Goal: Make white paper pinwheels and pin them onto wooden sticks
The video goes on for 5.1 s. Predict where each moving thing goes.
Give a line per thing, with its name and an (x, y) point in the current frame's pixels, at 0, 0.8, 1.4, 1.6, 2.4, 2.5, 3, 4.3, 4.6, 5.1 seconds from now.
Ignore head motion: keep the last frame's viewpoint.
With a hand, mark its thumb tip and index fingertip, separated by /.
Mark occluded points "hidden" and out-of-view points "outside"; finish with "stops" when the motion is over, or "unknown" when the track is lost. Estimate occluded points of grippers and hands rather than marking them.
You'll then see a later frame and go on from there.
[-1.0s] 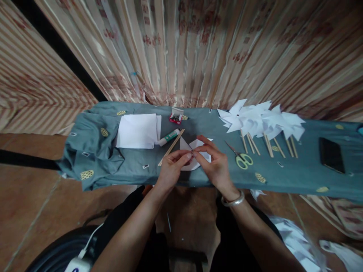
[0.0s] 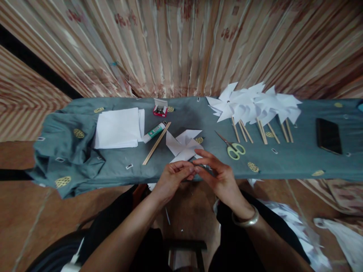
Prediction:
white paper pinwheel: (184, 147) (184, 147) (184, 147) (186, 148) (187, 150) (190, 151) (190, 147) (188, 158) stops
small metal thumbtack: (193, 167) (195, 170) (200, 165) hidden hidden hidden hidden (197, 167) stops
left hand: (198, 167)/(197, 171) (198, 169)/(196, 173) (191, 162)/(191, 167) (177, 153)/(174, 152) (169, 154)/(163, 146) (171, 155)/(165, 146) (178, 164)/(181, 162) (194, 177)/(192, 169) stops
right hand: (197, 168)/(192, 165) (197, 172)/(194, 171) (201, 165)/(201, 165) (203, 157)/(203, 158) (204, 156)/(205, 158) (205, 156)/(206, 157) (206, 152)/(207, 152) (200, 169)/(198, 169) stops

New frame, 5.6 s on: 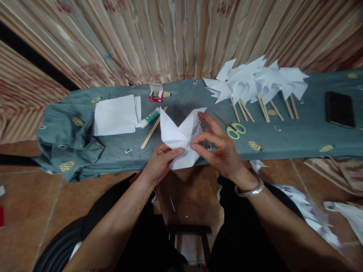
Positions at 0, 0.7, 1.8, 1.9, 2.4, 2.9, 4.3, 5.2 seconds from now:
right hand: (193, 146)/(192, 147) (192, 147)/(191, 147) (189, 145)/(199, 121) (189, 145)/(204, 116) (188, 146)/(208, 114) (187, 146)/(203, 115) (187, 145)/(196, 123) (187, 145)/(193, 131)

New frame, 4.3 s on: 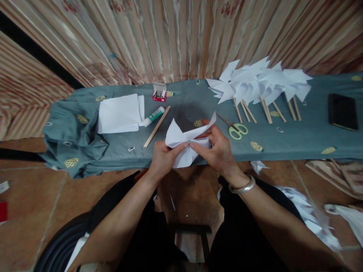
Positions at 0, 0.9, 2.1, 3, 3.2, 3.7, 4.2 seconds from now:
white paper pinwheel: (188, 141) (188, 141) (197, 142) (202, 145) (203, 144) (222, 143) (232, 154)
thin wooden stick: (158, 127) (158, 127) (157, 124) (160, 125) (166, 125) (191, 133) (197, 142)
left hand: (191, 144)/(187, 140) (190, 144)/(186, 139) (157, 127)/(161, 124) (160, 125)/(163, 123) (163, 128)/(167, 125) (187, 138)/(192, 138) (197, 146)/(200, 143)
right hand: (190, 144)/(199, 122) (190, 143)/(196, 130) (200, 143)/(206, 140) (205, 146)/(210, 142) (206, 146)/(210, 141) (228, 144)/(230, 132) (232, 151)/(254, 119)

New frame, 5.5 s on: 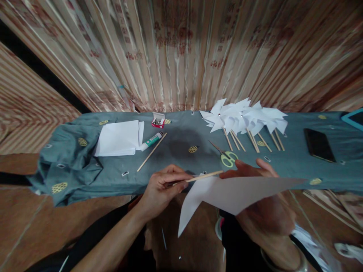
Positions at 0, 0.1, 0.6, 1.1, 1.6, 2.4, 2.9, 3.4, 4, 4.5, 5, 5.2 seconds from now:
white paper pinwheel: hidden hidden hidden (223, 183) (209, 174) (183, 171) (174, 169) stops
thin wooden stick: (194, 179) (194, 179) (194, 179) (194, 180) (190, 181) (169, 207) (168, 206) (171, 204) stops
left hand: (188, 183)/(195, 179) (188, 183)/(195, 179) (188, 183)/(194, 179) (190, 184)/(195, 179) (191, 185)/(191, 186) (180, 196)/(178, 190) (176, 194)/(174, 188) (176, 191)/(175, 186) stops

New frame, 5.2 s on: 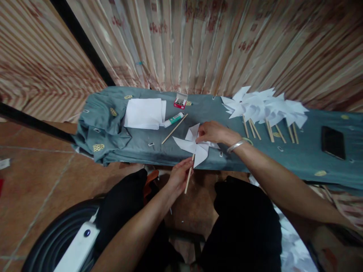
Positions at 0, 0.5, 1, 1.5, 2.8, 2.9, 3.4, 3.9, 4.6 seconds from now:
left hand: (196, 161)/(194, 159) (195, 161)/(194, 160) (195, 161)/(194, 160) (195, 161)/(194, 160) (195, 157)/(196, 160) (195, 157)/(196, 160) (195, 157)/(195, 159) (195, 159)/(200, 166) (196, 160)/(201, 166)
right hand: (197, 141)/(200, 140) (197, 129)/(198, 130) (197, 142)/(200, 142) (196, 144)/(200, 141) (195, 146)/(204, 141) stops

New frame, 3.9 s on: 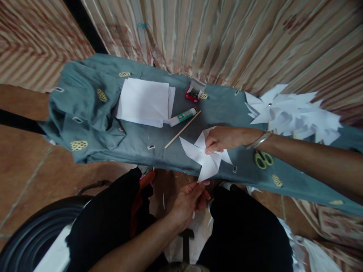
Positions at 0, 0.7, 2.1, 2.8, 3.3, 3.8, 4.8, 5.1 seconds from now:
white paper pinwheel: (205, 153) (205, 152) (205, 154) (208, 153) (210, 145) (222, 131) (260, 109) (263, 107)
thin wooden stick: (200, 189) hidden (202, 179) (203, 177) (202, 177) (211, 164) (236, 145) (237, 144)
small metal thumbtack: hidden hidden hidden (209, 153) (211, 144) (224, 131) (261, 110) (263, 107)
left hand: (209, 182)/(210, 184) (208, 180)/(210, 183) (206, 183)/(211, 185) (212, 183)/(212, 184) (214, 179)/(212, 174) (220, 171)/(218, 163) (247, 152)/(239, 144) (248, 150)/(234, 145)
right hand: (207, 154)/(220, 153) (206, 153)/(218, 155) (203, 156)/(212, 157) (208, 152)/(217, 154) (234, 136)/(230, 146) (258, 138)/(243, 145) (281, 133)/(264, 129) (281, 134)/(264, 133)

